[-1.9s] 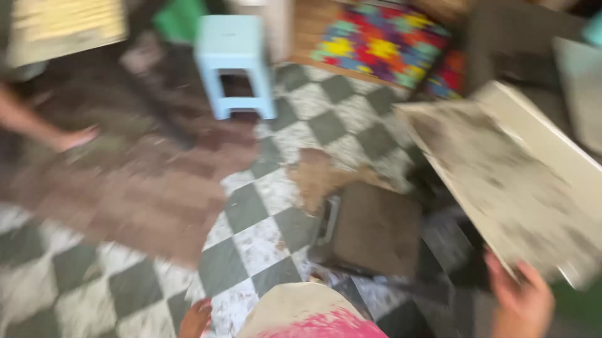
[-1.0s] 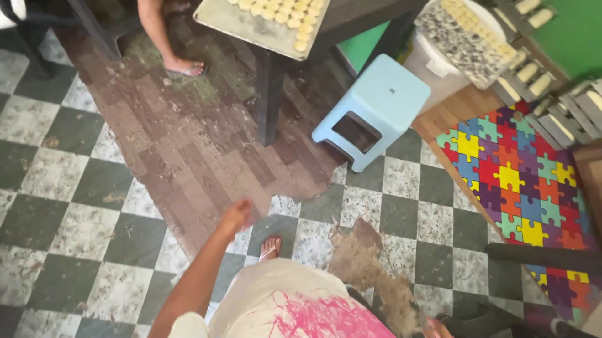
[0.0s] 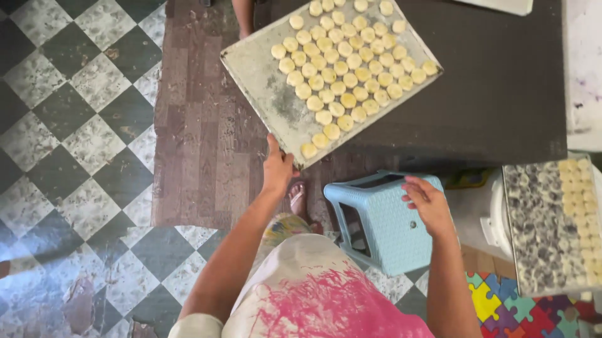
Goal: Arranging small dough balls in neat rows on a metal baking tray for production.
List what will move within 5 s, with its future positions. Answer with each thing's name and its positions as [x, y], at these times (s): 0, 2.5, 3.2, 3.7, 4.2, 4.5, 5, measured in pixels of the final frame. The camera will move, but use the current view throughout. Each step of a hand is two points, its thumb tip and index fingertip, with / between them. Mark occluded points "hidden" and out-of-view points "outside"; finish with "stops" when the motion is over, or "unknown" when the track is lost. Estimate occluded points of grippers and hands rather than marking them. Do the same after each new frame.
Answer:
metal baking tray with rows of dough balls: [331, 66] [366, 59] stops
small dough ball: hidden hidden hidden hidden [345, 6] [345, 6] [330, 47]
small dough ball: hidden hidden hidden hidden [376, 9] [370, 5] [363, 1]
left hand: [288, 155]/[268, 137] [290, 178]/[292, 175] [340, 130]/[333, 112] [325, 131]/[318, 117] [302, 116]/[298, 100] [316, 41]/[317, 43] [343, 8]/outside

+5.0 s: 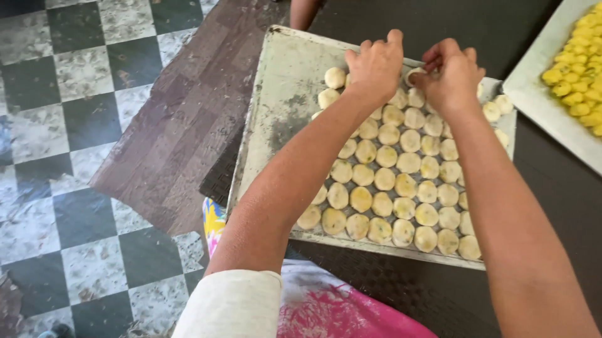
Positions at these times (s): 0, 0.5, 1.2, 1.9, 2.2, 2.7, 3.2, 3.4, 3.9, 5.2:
small dough ball: [332, 116] [270, 168] [239, 199] [209, 223] [202, 227] [210, 231] [213, 238] [212, 247] [229, 236] [196, 246]
small dough ball: [416, 77] [305, 169] [286, 196] stops
left hand: [388, 72]/[393, 47] [276, 163]/[274, 155] [234, 195]/[230, 178] [200, 224]/[209, 203] [193, 228]/[202, 209] [199, 230]/[208, 212] [202, 240]/[210, 221] [202, 248]/[209, 227] [221, 234]/[227, 216] [187, 242]/[198, 224]
right hand: [412, 79]/[424, 66] [319, 159]/[317, 149] [288, 188]/[285, 179] [340, 174]/[323, 162] [308, 187]/[296, 179] [251, 252]/[276, 186] [262, 175]/[277, 126] [261, 148]/[276, 106] [262, 253]/[285, 188] [290, 164]/[291, 155]

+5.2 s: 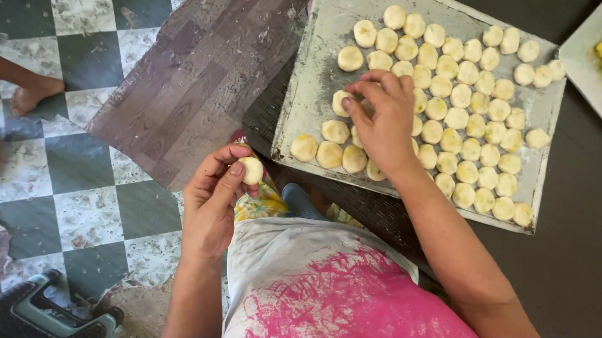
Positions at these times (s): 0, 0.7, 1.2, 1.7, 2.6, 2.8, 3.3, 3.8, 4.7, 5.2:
small dough ball: [249, 170] [251, 160] [245, 159] [250, 158] [232, 164] [232, 166] [226, 168] [226, 167] [245, 164] [214, 166]
small dough ball: [350, 58] [350, 58] [347, 72] [344, 86] [348, 82] stops
small dough ball: [365, 33] [365, 33] [365, 33] [365, 33] [363, 41] [352, 44] [353, 59] stops
small dough ball: [524, 73] [524, 73] [524, 73] [524, 73] [524, 73] [524, 73] [524, 73] [524, 73] [471, 49] [361, 34]
left hand: [241, 164]/[248, 150] [241, 152]/[249, 140] [233, 156]/[243, 143] [237, 155]/[247, 142] [221, 161]/[229, 148] [221, 162]/[229, 149] [214, 165]/[223, 151] [215, 167]/[220, 153] [234, 162]/[241, 148] [202, 165]/[210, 153]
right hand: [346, 101]/[350, 90] [331, 130]/[342, 94] [350, 73]/[353, 64] [347, 88]/[335, 71] [364, 38]/[372, 23] [362, 51]/[361, 41] [351, 58]/[362, 53] [337, 83]/[355, 37] [463, 52]/[474, 38] [361, 36]/[365, 12]

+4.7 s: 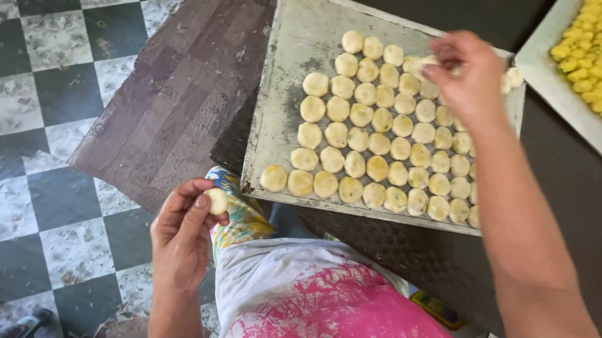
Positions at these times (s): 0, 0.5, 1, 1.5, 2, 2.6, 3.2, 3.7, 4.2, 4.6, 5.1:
small dough ball: [214, 201] [184, 205] [185, 203] [175, 209] [196, 204] [175, 209] [170, 209] [173, 206] [179, 205] [182, 214] [187, 222]
small dough ball: [428, 66] [322, 60] stops
small dough ball: [484, 62] [484, 62] [484, 62] [466, 57] [449, 53] [324, 38] [325, 29] [328, 29] [326, 40] stops
left hand: [202, 201]/[209, 185] [171, 206]/[180, 192] [172, 204]/[180, 189] [164, 210]/[168, 196] [185, 204]/[189, 191] [162, 209]/[169, 194] [155, 208]/[163, 193] [159, 207]/[166, 193] [165, 207]/[172, 191] [168, 215]/[176, 200] [175, 223]/[182, 208]
right hand: [422, 69]/[430, 56] [322, 61]/[323, 39] [289, 96]/[321, 49] [473, 50]/[470, 25] [445, 57]/[458, 47] [343, 17]/[337, 14] [333, 34]/[333, 28] [326, 31]/[327, 17] [323, 61]/[334, 18] [296, 80]/[325, 32] [282, 86]/[319, 36]

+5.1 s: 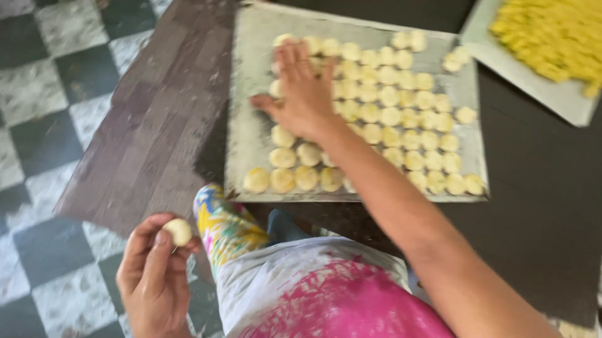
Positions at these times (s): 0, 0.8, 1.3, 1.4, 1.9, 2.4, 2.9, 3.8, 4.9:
small dough ball: [177, 232] [359, 155] [339, 169] [339, 168] [338, 167] [393, 119] [432, 63] [419, 69] [412, 61]
small dough ball: [466, 115] [465, 121] [439, 83] [439, 83] [429, 86] stops
small dough ball: [452, 62] [452, 62] [452, 62] [452, 62] [452, 62] [453, 67] [451, 51] [438, 66] [431, 66]
left hand: [165, 234]/[170, 219] [362, 164]/[365, 145] [341, 170]/[344, 155] [341, 168]/[343, 155] [339, 167]/[342, 156] [397, 124]/[402, 108] [433, 60]/[444, 47] [409, 77]/[424, 57] [194, 163]/[194, 145]
right hand: [248, 90]/[276, 41] [462, 119]/[467, 115] [453, 85]/[450, 72] [442, 90]/[443, 71] [435, 95]/[443, 75] [445, 74]/[453, 62] [453, 53]/[447, 39] [433, 74]/[439, 63] [452, 75]/[474, 55]

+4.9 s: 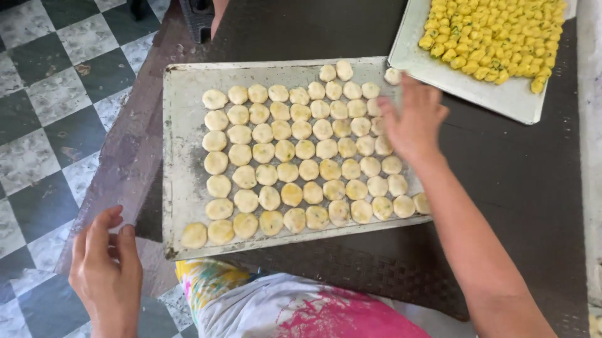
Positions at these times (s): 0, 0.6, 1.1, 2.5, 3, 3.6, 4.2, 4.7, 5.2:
metal baking tray with rows of dough balls: [293, 153] [268, 140] [277, 141] [275, 147] [270, 139] [272, 143] [269, 141] stops
small dough ball: [393, 75] [393, 75] [393, 75] [393, 75] [393, 75] [386, 75] [391, 98] [398, 177] [396, 190]
left hand: [124, 229]/[122, 211] [112, 229]/[117, 219] [116, 233]/[122, 224] [126, 235]/[125, 219] [129, 239]/[130, 223] [127, 241]/[133, 228] [124, 239]/[126, 224] stops
right hand: [377, 99]/[397, 75] [399, 118]/[402, 108] [359, 208]/[380, 163] [343, 97]/[353, 68] [287, 127]/[312, 85] [393, 78]/[387, 64] [379, 100]/[386, 88] [399, 170]/[394, 166] [396, 189]/[392, 180]

